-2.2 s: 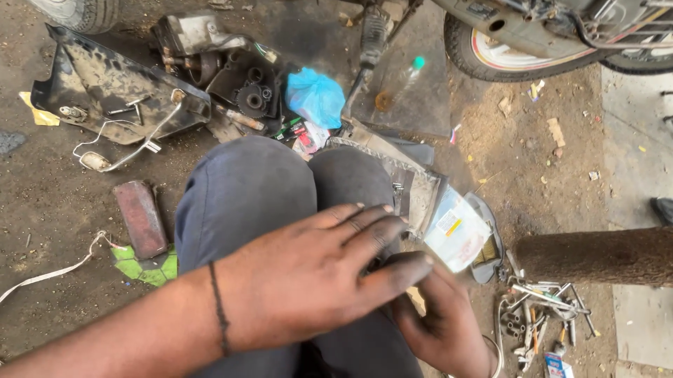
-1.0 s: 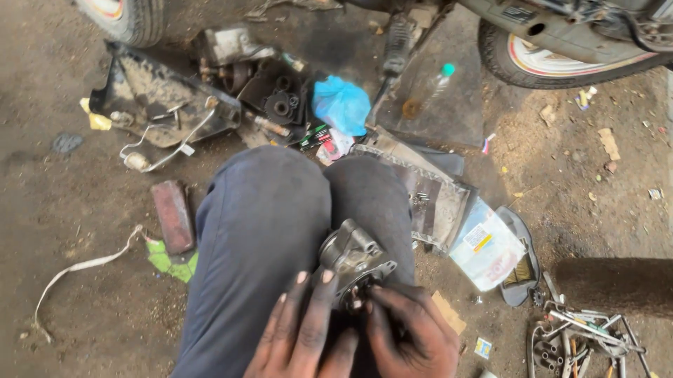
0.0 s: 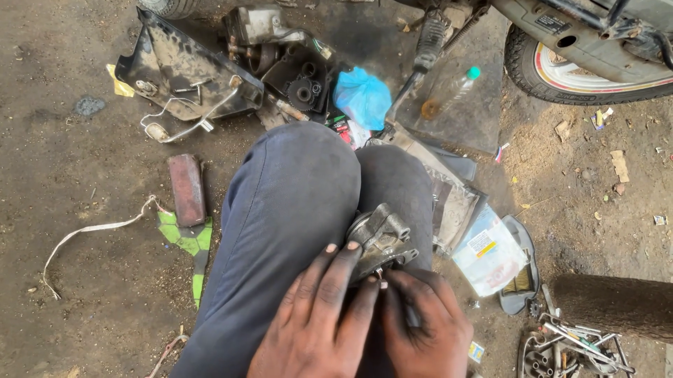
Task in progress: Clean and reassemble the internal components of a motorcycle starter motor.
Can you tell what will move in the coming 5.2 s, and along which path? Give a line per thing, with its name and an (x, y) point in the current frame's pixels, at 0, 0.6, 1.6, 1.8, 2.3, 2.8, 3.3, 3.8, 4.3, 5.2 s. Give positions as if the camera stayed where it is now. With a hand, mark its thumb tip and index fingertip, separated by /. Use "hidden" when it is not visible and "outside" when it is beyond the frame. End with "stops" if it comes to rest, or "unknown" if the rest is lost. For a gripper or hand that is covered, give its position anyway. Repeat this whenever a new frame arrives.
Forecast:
left hand: (362, 314)/(368, 277) (357, 313)/(365, 274) (357, 307)/(370, 266) (359, 305)/(371, 266) (368, 308)/(381, 281) (364, 310)/(369, 287) (359, 307)/(361, 286) (359, 307)/(361, 282) (365, 309)/(360, 295) (364, 308)/(362, 284)
right hand: (390, 291)/(392, 272) (390, 283)/(398, 268) (382, 290)/(390, 276) (379, 296)/(388, 280) (385, 299)/(397, 284) (380, 288)/(393, 267) (375, 278)/(389, 270) (377, 283)/(389, 279) (408, 285)/(403, 264) (386, 275)/(406, 262)

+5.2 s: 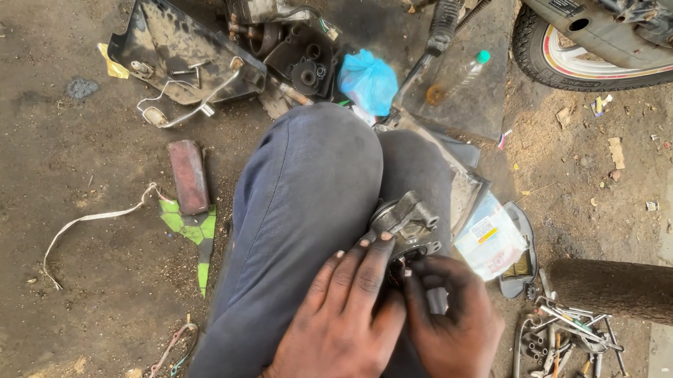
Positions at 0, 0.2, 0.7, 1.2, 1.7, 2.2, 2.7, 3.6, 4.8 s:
left hand: (391, 312)/(386, 286) (392, 313)/(385, 287) (393, 318)/(386, 295) (393, 317)/(390, 288) (397, 316)/(388, 287) (397, 309)/(387, 294) (400, 310)/(393, 290) (399, 318)/(390, 292) (417, 304)/(410, 270)
right hand: (406, 275)/(428, 262) (411, 274)/(433, 260) (432, 278)/(453, 264) (414, 277)/(420, 257) (412, 277)/(424, 269) (421, 285)/(422, 268) (427, 288)/(431, 272) (415, 278)/(425, 265) (426, 294)/(430, 273)

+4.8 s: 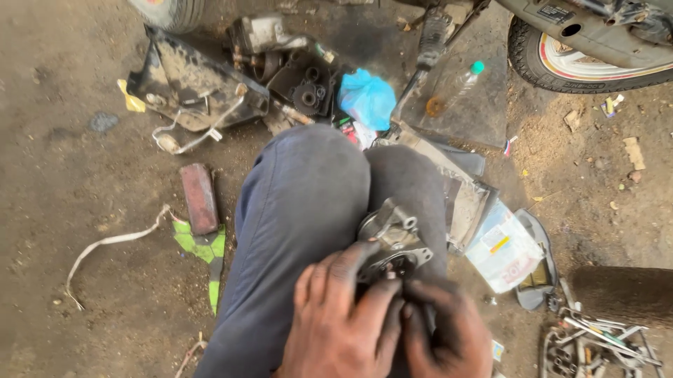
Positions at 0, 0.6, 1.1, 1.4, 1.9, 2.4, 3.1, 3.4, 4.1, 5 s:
metal starter motor end housing: (392, 244) (413, 248) (412, 242) (413, 242) (412, 238) (415, 238) (414, 236) (414, 236) (424, 237) (420, 236)
left hand: (400, 313)/(393, 280) (412, 301)/(408, 279) (406, 304)/(405, 267) (399, 295)/(403, 270) (401, 298)/(402, 281) (398, 298)/(393, 293) (400, 306)/(403, 273) (403, 308)/(403, 270) (397, 297)/(414, 272) (406, 297)/(416, 265)
right hand: (416, 303)/(417, 283) (412, 297)/(431, 288) (421, 290)/(434, 282) (422, 286)/(430, 275) (421, 282)/(426, 270) (420, 288)/(425, 273) (424, 290)/(425, 268) (421, 288)/(423, 267) (431, 295)/(438, 271) (424, 299)/(432, 274)

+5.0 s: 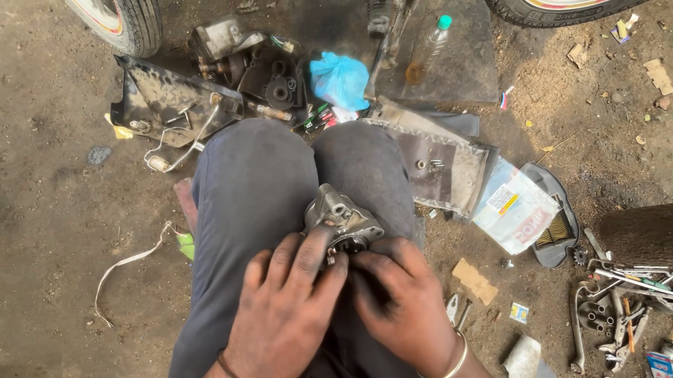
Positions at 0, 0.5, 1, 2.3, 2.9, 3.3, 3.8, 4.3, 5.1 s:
left hand: (329, 286)/(338, 252) (331, 284)/(337, 250) (330, 287)/(337, 246) (330, 270)/(343, 248) (324, 268)/(340, 252) (325, 267)/(336, 252) (313, 293)/(335, 245) (316, 258)/(317, 246) (283, 241)/(312, 237)
right hand: (356, 284)/(355, 258) (355, 289)/(357, 250) (353, 289)/(357, 251) (360, 286)/(367, 262) (347, 290)/(356, 257) (347, 281)/(353, 255) (342, 274)/(353, 258) (350, 279)/(352, 261) (313, 260)/(336, 223)

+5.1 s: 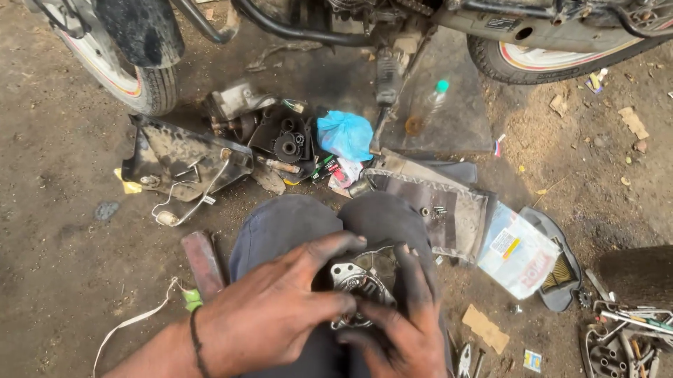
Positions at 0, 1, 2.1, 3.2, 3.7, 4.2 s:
metal starter motor end housing: (365, 286) (371, 282) (358, 313) (357, 320) (363, 320) (357, 319)
left hand: (312, 319)/(341, 315) (352, 322)/(360, 300) (312, 348)/(303, 324) (303, 349)/(330, 329) (311, 356)/(332, 338) (319, 351)/(328, 335)
right hand: (339, 335)/(360, 297) (350, 330)/(367, 298) (349, 333)/(356, 315) (337, 341)/(354, 320) (352, 351)/(366, 325) (368, 346)/(359, 330)

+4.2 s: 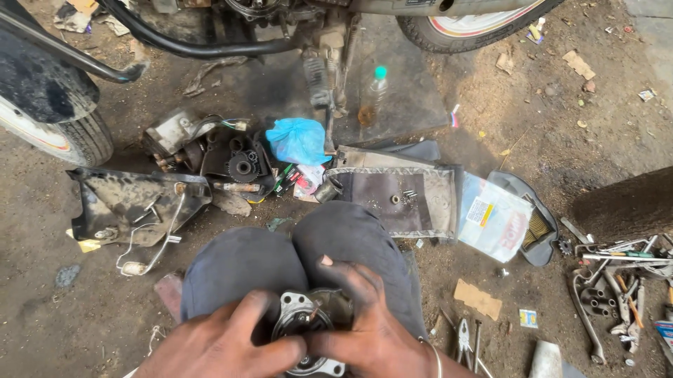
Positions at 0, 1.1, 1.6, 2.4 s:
metal starter motor end housing: (312, 330) (322, 325) (311, 328) (296, 286)
left hand: (277, 372)/(286, 352) (291, 368)/(310, 336) (280, 371)/(297, 334) (261, 345)/(284, 318)
right hand: (324, 357)/(311, 343) (336, 314)/(327, 300) (338, 320)/(330, 303) outside

